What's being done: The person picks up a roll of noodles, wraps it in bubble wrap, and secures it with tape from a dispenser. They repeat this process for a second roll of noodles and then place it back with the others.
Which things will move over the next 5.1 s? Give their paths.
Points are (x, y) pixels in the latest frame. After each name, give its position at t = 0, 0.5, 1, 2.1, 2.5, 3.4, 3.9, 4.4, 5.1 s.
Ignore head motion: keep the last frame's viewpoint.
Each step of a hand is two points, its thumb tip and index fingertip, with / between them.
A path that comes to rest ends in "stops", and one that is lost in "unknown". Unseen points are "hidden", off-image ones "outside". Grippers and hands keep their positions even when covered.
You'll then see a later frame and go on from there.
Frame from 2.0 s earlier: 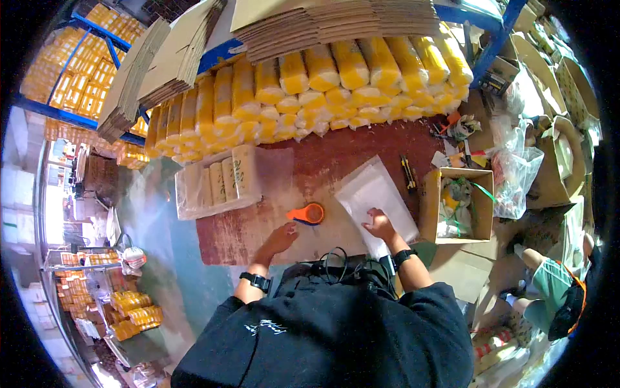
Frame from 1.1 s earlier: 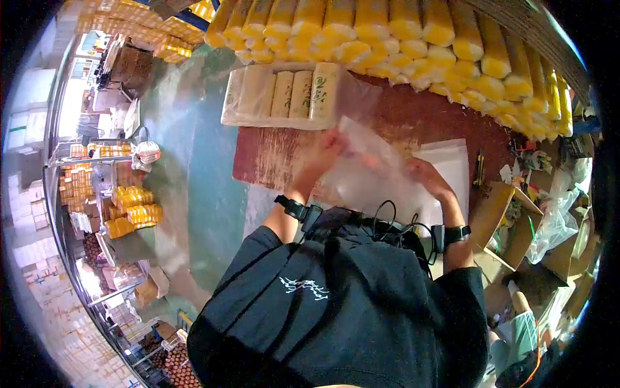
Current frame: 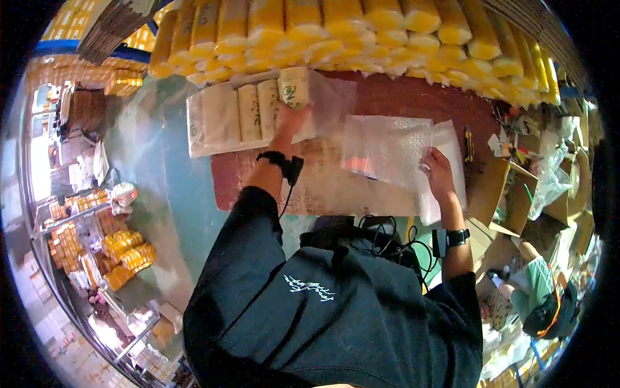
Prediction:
cream paper-wrapped noodle roll: (295, 99) (295, 106) (249, 140) (363, 256) (363, 248) (326, 239) (321, 219) (315, 207) (324, 205)
clear bubble wrap bag: (387, 151) (413, 167) (366, 156) (368, 180) (383, 196) (321, 184) (309, 204) (314, 210) (324, 208)
left hand: (310, 105)/(284, 104) (302, 106)/(295, 101) (240, 150)/(253, 137) (375, 278)/(362, 249) (381, 262)/(360, 238) (331, 245)/(314, 215) (277, 227)/(296, 216) (309, 224)/(314, 211) (314, 206)/(328, 206)
right hand: (426, 153)/(423, 151) (413, 160)/(422, 159) (353, 171)/(388, 142) (376, 178)/(373, 180) (400, 206)/(403, 200) (339, 196)/(322, 192) (310, 200)/(305, 206) (318, 222)/(319, 221) (324, 204)/(325, 203)

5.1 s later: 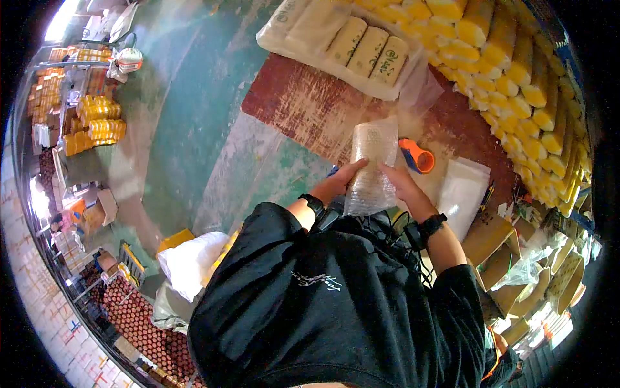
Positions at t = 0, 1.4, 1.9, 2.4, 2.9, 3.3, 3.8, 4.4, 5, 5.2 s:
cream paper-wrapped noodle roll: (372, 165) (374, 158) (377, 157) (367, 147) (383, 138) (371, 141) (362, 149) (364, 149) (367, 144) (366, 142)
clear bubble wrap bag: (373, 167) (374, 162) (378, 160) (368, 149) (383, 134) (370, 142) (360, 150) (362, 150) (366, 145) (364, 144)
orange and blue tape dispenser: (418, 156) (418, 156) (418, 156) (418, 156) (418, 156) (416, 157) (406, 153) (400, 150) stops
left hand: (366, 159)/(374, 168) (364, 141)/(366, 137) (370, 135)/(374, 131) (370, 169)/(363, 167) (392, 150)/(380, 117) (385, 148)/(390, 122) (384, 156)/(386, 139) (385, 156)/(382, 128) (382, 152)/(388, 125) (378, 146)/(380, 119)
right hand: (379, 163)/(375, 163) (394, 179)/(395, 179) (391, 171)/(407, 165) (376, 160)/(387, 151) (369, 171)/(377, 156) (405, 161)/(418, 157) (405, 151)/(408, 162) (397, 148)/(403, 158) (396, 146)/(403, 160) (394, 146)/(400, 154)

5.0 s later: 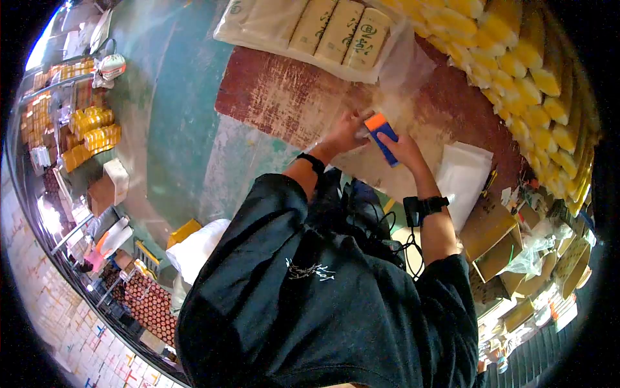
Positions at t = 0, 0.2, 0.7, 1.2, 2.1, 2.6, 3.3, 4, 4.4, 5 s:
cream paper-wrapped noodle roll: (349, 134) (348, 132) (348, 131) (344, 129) (352, 128) (343, 132) (350, 129) (350, 135) (364, 129) (378, 127)
clear bubble wrap bag: (348, 135) (346, 134) (345, 132) (341, 129) (350, 129) (340, 134) (349, 129) (348, 137) (362, 131) (381, 126)
orange and blue tape dispenser: (384, 137) (382, 137) (386, 142) (384, 142) (386, 144) (384, 145) (384, 147) (390, 157) (395, 167) (385, 158)
left hand: (367, 141)/(371, 111) (362, 134)/(362, 104) (365, 145)/(366, 114) (366, 145)/(363, 108) (368, 142)/(362, 106) (366, 140)/(361, 105) (364, 143)/(358, 106) (377, 142)/(364, 105) (380, 141)/(366, 111) (361, 151)/(354, 132)
right hand: (380, 136)/(389, 150) (378, 136)/(387, 142) (382, 140)/(389, 154) (380, 140)/(387, 155) (380, 142)/(387, 156) (379, 141)/(386, 155) (380, 145)/(388, 158) (383, 150)/(394, 159) (389, 156)/(400, 169) (383, 155)/(383, 167)

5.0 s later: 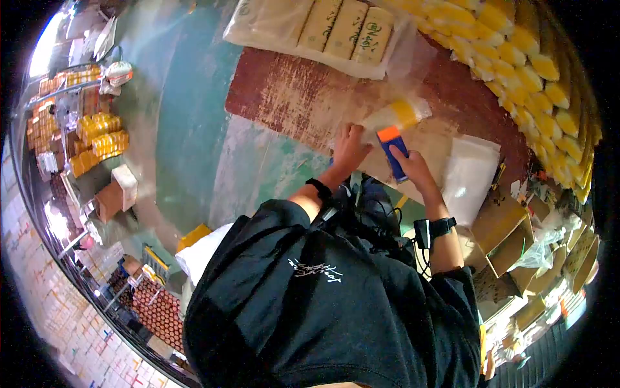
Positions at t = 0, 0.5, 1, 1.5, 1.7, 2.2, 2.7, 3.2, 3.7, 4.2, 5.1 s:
cream paper-wrapped noodle roll: (386, 121) (383, 125) (387, 125) (384, 116) (387, 115) (381, 111) (381, 109) (381, 111) (381, 111) (378, 113) (377, 108)
clear bubble wrap bag: (388, 120) (386, 124) (390, 124) (387, 114) (390, 113) (383, 109) (383, 108) (383, 108) (384, 108) (381, 111) (379, 106)
orange and blue tape dispenser: (394, 151) (383, 148) (383, 151) (380, 143) (379, 143) (380, 143) (383, 144) (381, 148) stops
left hand: (370, 146)/(363, 127) (367, 156)/(360, 137) (369, 155)/(370, 126) (364, 145)/(359, 111) (367, 148)/(360, 115) (367, 149)/(352, 115) (368, 150)/(357, 117) (364, 150)/(354, 118) (366, 149)/(355, 117) (364, 149)/(351, 113) (365, 151)/(350, 114)
right hand: (393, 148)/(393, 161) (376, 141)/(387, 152) (379, 149)/(388, 161) (375, 141)/(386, 154) (374, 140)/(384, 154) (377, 140)/(387, 151) (379, 143)/(389, 154) (378, 146)/(388, 155) (375, 144)/(387, 152) (372, 146)/(386, 148) (373, 148)/(384, 148)

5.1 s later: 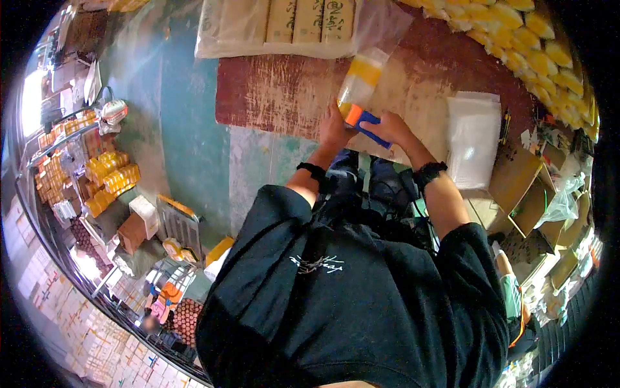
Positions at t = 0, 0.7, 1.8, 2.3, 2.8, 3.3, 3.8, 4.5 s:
cream paper-wrapped noodle roll: (359, 85) (355, 87) (362, 100) (350, 95) (349, 100) (352, 100) (351, 100) (353, 104)
clear bubble wrap bag: (361, 82) (357, 83) (363, 112) (350, 94) (349, 98) (352, 99) (353, 99) (357, 105)
orange and blue tape dispenser: (367, 124) (377, 132) (407, 102) (425, 113) (426, 108) stops
left hand: (358, 132)/(334, 98) (355, 124)/(330, 90) (361, 115)/(365, 119) (328, 84)/(352, 81) (353, 101)/(362, 86) (337, 91)/(357, 82) (331, 90)/(360, 86) (342, 101)/(368, 91)
right hand: (363, 126)/(376, 124) (372, 133)/(385, 130) (400, 109)/(413, 105) (418, 114)/(422, 93) (360, 122)/(363, 95) (366, 121)/(367, 101) (355, 136)/(361, 113) (368, 120)/(374, 118)

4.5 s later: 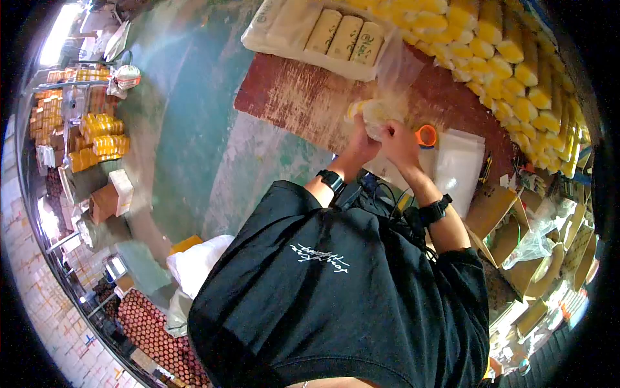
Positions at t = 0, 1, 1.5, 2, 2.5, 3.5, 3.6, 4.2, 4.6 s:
cream paper-wrapped noodle roll: (370, 114) (365, 121) (363, 119) (363, 120) (361, 118) (365, 122) (365, 126) stops
left hand: (361, 111)/(383, 109) (347, 115)/(373, 108) (352, 119)/(375, 113) (351, 123)/(373, 116) (350, 121)/(368, 116) (372, 110)/(374, 88) (370, 108)/(380, 93) (354, 121)/(348, 116) (367, 119)/(366, 116)
right hand: (381, 127)/(385, 128) (383, 138)/(387, 136) (373, 138)/(384, 132) (383, 129)/(391, 127) (382, 141)/(378, 132) (376, 140)/(373, 129) (376, 141)/(375, 128) (382, 131)/(387, 118) (374, 115)/(383, 112)

